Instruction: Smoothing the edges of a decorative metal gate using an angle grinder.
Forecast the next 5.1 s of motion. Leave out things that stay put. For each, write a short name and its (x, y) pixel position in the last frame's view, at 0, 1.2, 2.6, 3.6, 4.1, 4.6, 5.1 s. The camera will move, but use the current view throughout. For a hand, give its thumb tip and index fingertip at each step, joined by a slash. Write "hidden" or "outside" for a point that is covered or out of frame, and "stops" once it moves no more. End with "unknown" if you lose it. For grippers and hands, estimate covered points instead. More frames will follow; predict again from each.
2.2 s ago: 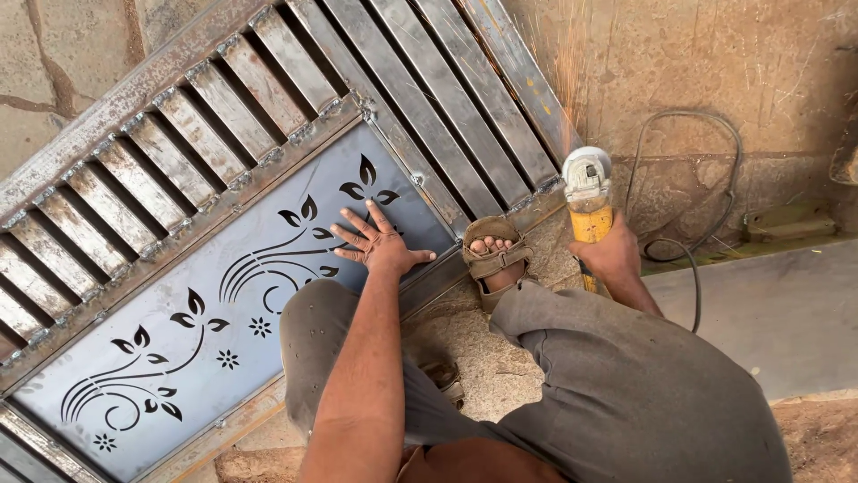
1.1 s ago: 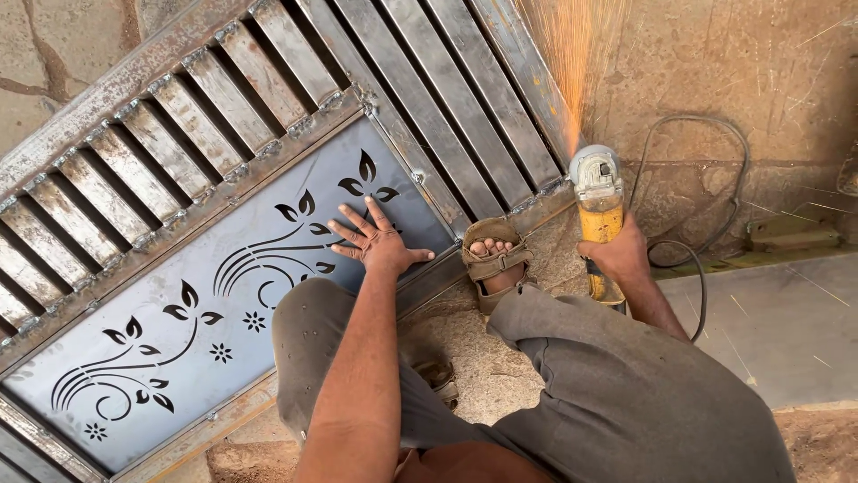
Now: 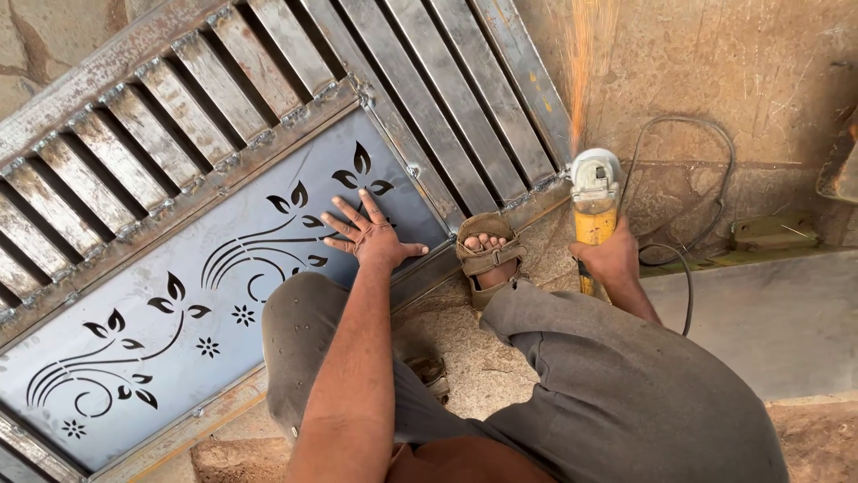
yellow corded angle grinder: (595, 220) (588, 217) (597, 216) (599, 224) (591, 215) (597, 219) (625, 225)
right hand: (575, 248)/(614, 222) (569, 242)/(606, 216) (575, 243)/(612, 216) (572, 247)/(611, 223) (570, 240)/(607, 216) (576, 243)/(613, 217) (598, 247)/(635, 229)

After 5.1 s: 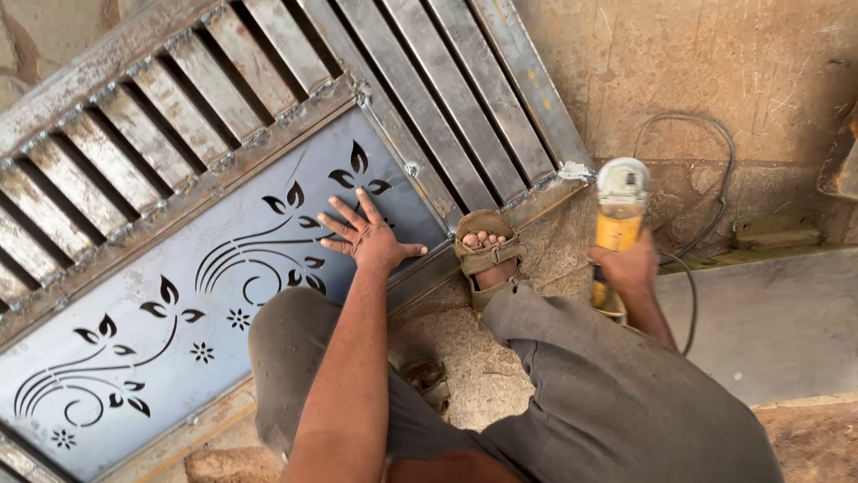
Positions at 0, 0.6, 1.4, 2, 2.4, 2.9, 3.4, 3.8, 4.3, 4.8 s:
yellow corded angle grinder: (618, 231) (621, 223) (630, 219) (634, 222) (630, 216) (626, 217) (627, 224) (627, 229) (631, 217) (635, 223)
left hand: (427, 253)/(355, 192) (637, 254)/(585, 221) (653, 225)/(629, 218) (657, 223)/(636, 212) (654, 222)/(624, 213) (650, 224)/(614, 219) (651, 225)/(620, 216) (650, 240)/(605, 226) (651, 222)/(615, 218) (663, 228)/(622, 214)
right hand: (591, 254)/(627, 235) (599, 245)/(638, 211) (610, 241)/(640, 219) (613, 242)/(644, 217) (613, 236)/(648, 209) (608, 236)/(639, 211) (602, 241)/(632, 218) (603, 245)/(635, 224) (610, 238)/(640, 218) (621, 236)/(628, 232)

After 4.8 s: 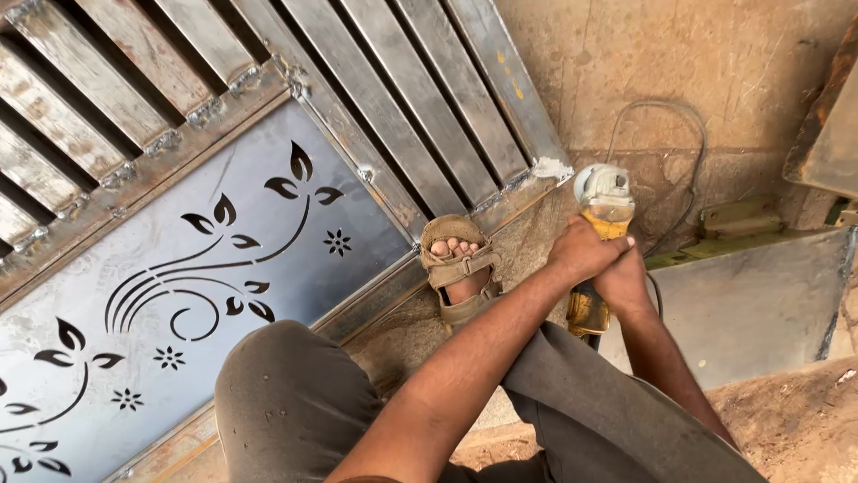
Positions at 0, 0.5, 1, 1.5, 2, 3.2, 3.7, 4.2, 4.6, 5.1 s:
yellow corded angle grinder: (602, 235) (588, 237) (586, 218) (583, 221) (570, 222) (558, 237) stops
left hand: (631, 242)/(589, 222) (619, 234)/(568, 226) (618, 225)/(569, 215) (611, 218)/(584, 214) (593, 237)/(551, 217) (580, 239)/(554, 219) (582, 234)/(543, 218) (580, 236)/(549, 215) (586, 239)/(564, 216) (585, 234)/(557, 213)
right hand: (589, 248)/(595, 243) (582, 246)/(576, 246) (580, 231)/(571, 223) (579, 231)/(570, 226) (557, 241)/(576, 217) (547, 261)/(574, 223) (553, 259)/(573, 217) (551, 258)/(574, 219) (549, 257)/(576, 222) (548, 253)/(576, 215)

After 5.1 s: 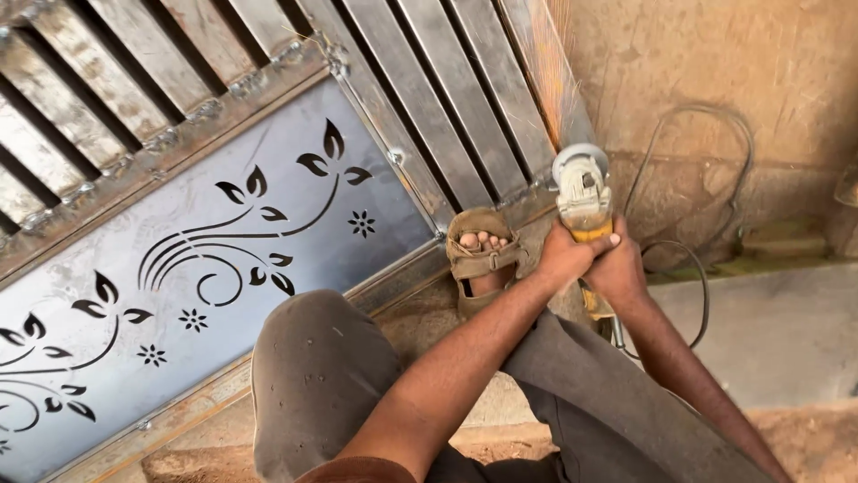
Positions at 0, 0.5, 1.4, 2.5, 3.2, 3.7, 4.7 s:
left hand: (617, 231)/(587, 208) (617, 232)/(594, 206) (619, 233)/(580, 212) (618, 237)/(579, 219) (623, 229)/(581, 213) (623, 229)/(584, 216) (619, 240)/(577, 228)

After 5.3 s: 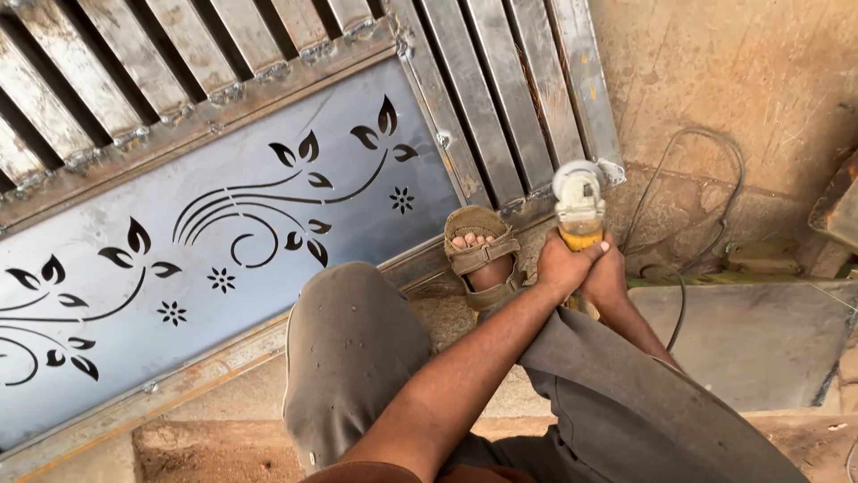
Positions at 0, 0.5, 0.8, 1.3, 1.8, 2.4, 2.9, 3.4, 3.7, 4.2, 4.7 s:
left hand: (605, 250)/(567, 233) (596, 252)/(555, 236) (595, 249)/(554, 234) (594, 248)/(556, 231) (596, 246)/(554, 228) (601, 244)/(559, 229) (603, 242)/(560, 226) (601, 245)/(559, 229) (600, 243)/(560, 229) (594, 241)/(556, 227) (588, 239)/(556, 222)

